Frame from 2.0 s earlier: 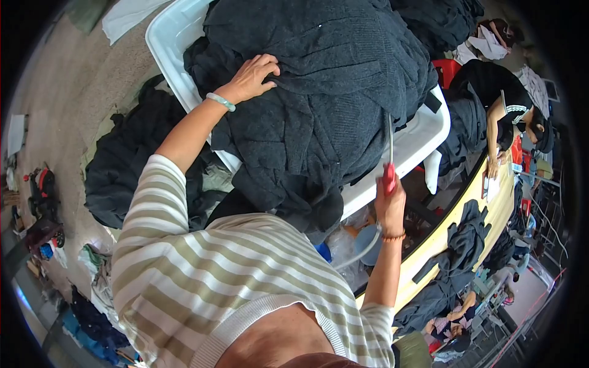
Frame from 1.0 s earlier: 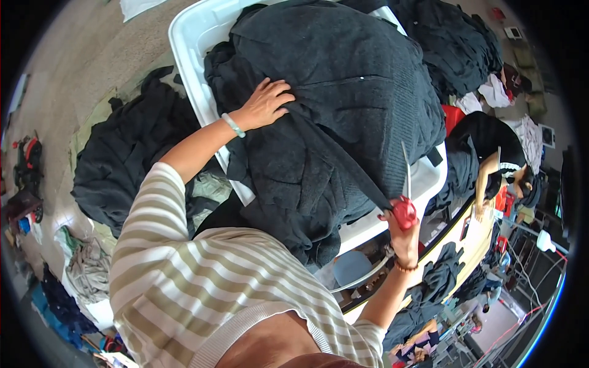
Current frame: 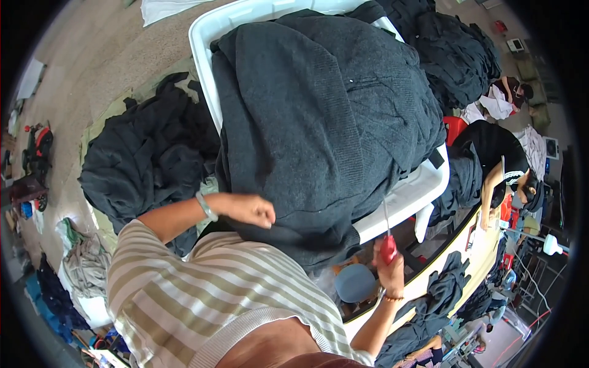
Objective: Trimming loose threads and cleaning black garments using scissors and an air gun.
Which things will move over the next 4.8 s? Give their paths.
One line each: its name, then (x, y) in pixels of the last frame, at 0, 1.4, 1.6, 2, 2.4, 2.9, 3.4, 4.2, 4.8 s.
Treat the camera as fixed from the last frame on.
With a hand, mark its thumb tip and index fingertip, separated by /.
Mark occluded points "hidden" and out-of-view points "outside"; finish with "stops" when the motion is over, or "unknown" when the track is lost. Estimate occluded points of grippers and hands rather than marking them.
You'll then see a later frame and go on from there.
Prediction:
red-handled air gun with flat metal blade: (388, 244) (344, 98) (306, 74) (276, 84) (438, 123) (394, 259) (338, 245) (342, 273) (335, 279)
black buttoned knit cardigan: (290, 152) (272, 130) (278, 140) (272, 150) (305, 192) (341, 273) (288, 212) (293, 225) (301, 222)
left hand: (268, 226)/(272, 223) (265, 126)/(265, 84) (269, 137)/(277, 103) (239, 197)/(250, 164) (237, 159)/(231, 141) (263, 73)/(272, 65) (268, 134)/(255, 111) (305, 239)/(323, 228) (320, 214)/(322, 214)
right hand: (376, 252)/(376, 245) (333, 114)/(344, 104) (302, 96)/(313, 87) (276, 106)/(284, 93) (415, 128)/(418, 117) (377, 259)/(381, 251) (330, 253)/(338, 247) (338, 284)/(345, 278) (332, 287)/(337, 281)

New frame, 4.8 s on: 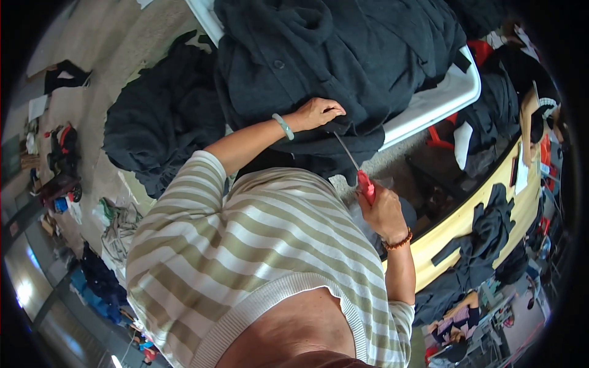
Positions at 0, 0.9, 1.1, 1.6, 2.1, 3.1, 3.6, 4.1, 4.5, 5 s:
red-handled air gun with flat metal blade: (364, 182) (305, 133) (296, 145) (398, 267) (433, 320) (360, 152) (431, 170) (439, 189) (462, 127) (462, 149)
black buttoned knit cardigan: (294, 83) (262, 15) outside (428, 182) (463, 311) (443, 285) stops
black buttoned knit cardigan: hidden hidden hidden (348, 22) (348, 22) (348, 22) (349, 85) (330, 95) (352, 70) (346, 72)
left hand: (339, 111)/(342, 113) (249, 31)/(245, 28) (262, 17)/(264, 0) (418, 240)/(448, 207) (398, 261)/(409, 255) (304, 80)/(313, 68) (293, 106)/(292, 103) (272, 142)/(274, 138) outside (255, 42)/(260, 35)
right hand: (360, 193)/(367, 187) (304, 145)/(310, 132) (298, 155)/(302, 146) (399, 208)/(415, 201) (428, 313)/(424, 314) (351, 161)/(359, 151) (414, 165)/(418, 159) (426, 186)/(434, 176) (447, 122)/(447, 126) (444, 143)/(444, 144)

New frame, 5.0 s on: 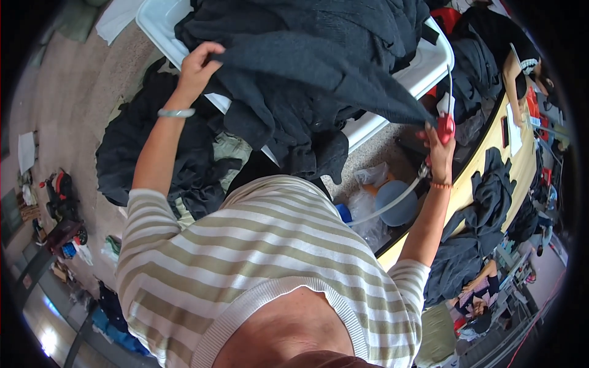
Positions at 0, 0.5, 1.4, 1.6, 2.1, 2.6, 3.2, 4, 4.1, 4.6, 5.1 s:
red-handled air gun with flat metal blade: (446, 125) (375, 170) (355, 175) (383, 176) (364, 164) (358, 136) (337, 64) (291, 25) (289, 21) (265, 50) (420, 41)
black buttoned knit cardigan: (308, 78) (277, 100) (261, 111) (259, 112) (266, 88) (252, 76) (209, 44) (255, 65) (257, 59) (270, 95) (284, 65)
left hand: (219, 64)/(222, 56) (200, 125)/(203, 125) (184, 119)/(184, 115) (182, 89)/(173, 96) (213, 91)/(216, 82) (205, 32)/(197, 36) (205, 125)/(209, 119) (213, 49)/(221, 36) (216, 103)/(233, 91) (245, 108)/(255, 79) (190, 19)/outside
right hand: (427, 123)/(427, 124) (373, 182)/(372, 172) (353, 181)/(354, 164) (374, 174)/(381, 157) (364, 173)/(362, 156) (355, 142)/(356, 126) (332, 67)/(330, 59) (293, 36)/(293, 26) (289, 32)/(293, 23) (267, 64)/(281, 53) (402, 49)/(400, 40)

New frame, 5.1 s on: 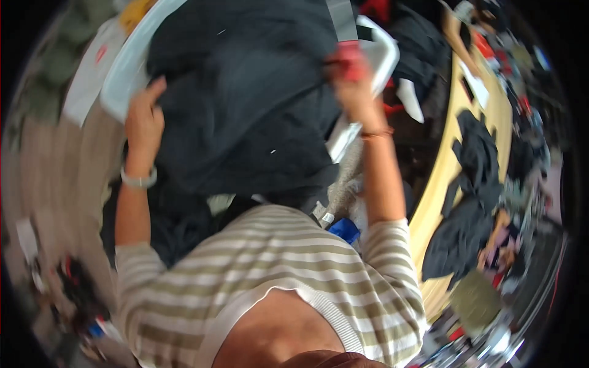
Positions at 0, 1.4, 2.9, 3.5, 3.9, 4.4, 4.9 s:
red-handled air gun with flat metal blade: (348, 57) (320, 122) (281, 159) (304, 192) (327, 205) (342, 224) (338, 220)
black buttoned knit cardigan: (244, 129) (273, 136) (271, 139) (285, 145) (306, 171) stops
left hand: (153, 106)/(162, 83) (148, 69)/(148, 51) (232, 109)/(225, 94) (270, 162)/(266, 143) (299, 195)/(310, 178) (308, 183)/(321, 170) (303, 192)/(311, 167)
right hand: (335, 72)/(331, 64) (317, 140)/(322, 126) (288, 173)/(300, 161) (310, 206)/(314, 194) (330, 219)/(334, 208) (345, 239)/(348, 232) (341, 233)/(343, 223)

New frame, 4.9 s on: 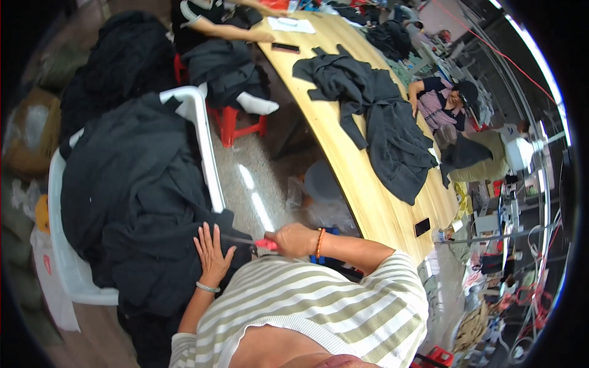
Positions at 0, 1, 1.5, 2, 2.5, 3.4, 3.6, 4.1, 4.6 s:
red-handled air gun with flat metal blade: (263, 244) (244, 234) (202, 250) (197, 275) (245, 206) (435, 132) (432, 144) (286, 167) (204, 185)
black buttoned knit cardigan: (161, 248) (147, 262) (145, 255) (100, 252) (202, 186) (401, 105) (414, 134) (398, 135) (398, 135)
black buttoned knit cardigan: hidden hidden hidden hidden hidden (140, 184) (140, 184) (140, 184) (125, 215)
left hand: (230, 247)/(214, 226) (197, 242)/(183, 231) (136, 246)/(124, 243) (122, 256)/(116, 245) (153, 210)/(147, 184) (379, 103)/(380, 86) (355, 178)/(354, 162) (125, 215)/(111, 206) (102, 206)/(99, 204)
right hand: (275, 252)/(271, 242) (251, 242)/(246, 232) (208, 254)/(203, 246) (207, 273)/(203, 268) (253, 220)/(248, 203) (421, 131)/(426, 133) (422, 150)/(422, 149) (283, 181)/(279, 168) (205, 196)/(199, 180)

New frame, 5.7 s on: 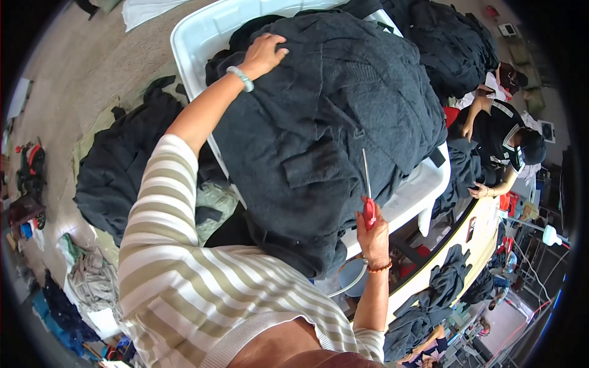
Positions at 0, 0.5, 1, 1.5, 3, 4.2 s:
red-handled air gun with flat metal blade: (369, 209) (357, 158) (352, 184) (410, 274) (352, 255) (338, 248)
black buttoned knit cardigan: (308, 152) (322, 166) (342, 222) (356, 277) (307, 201) (299, 198)
left hand: (286, 52)/(284, 41) (322, 106)/(327, 101) (330, 180)/(336, 173) (341, 230)/(346, 213) (323, 204)/(334, 177) (311, 189)/(318, 173)
right hand: (360, 214)/(366, 198) (339, 169)/(362, 147) (346, 196)/(356, 184) (399, 278)/(411, 271) (345, 265)/(354, 257) (332, 259)/(340, 252)

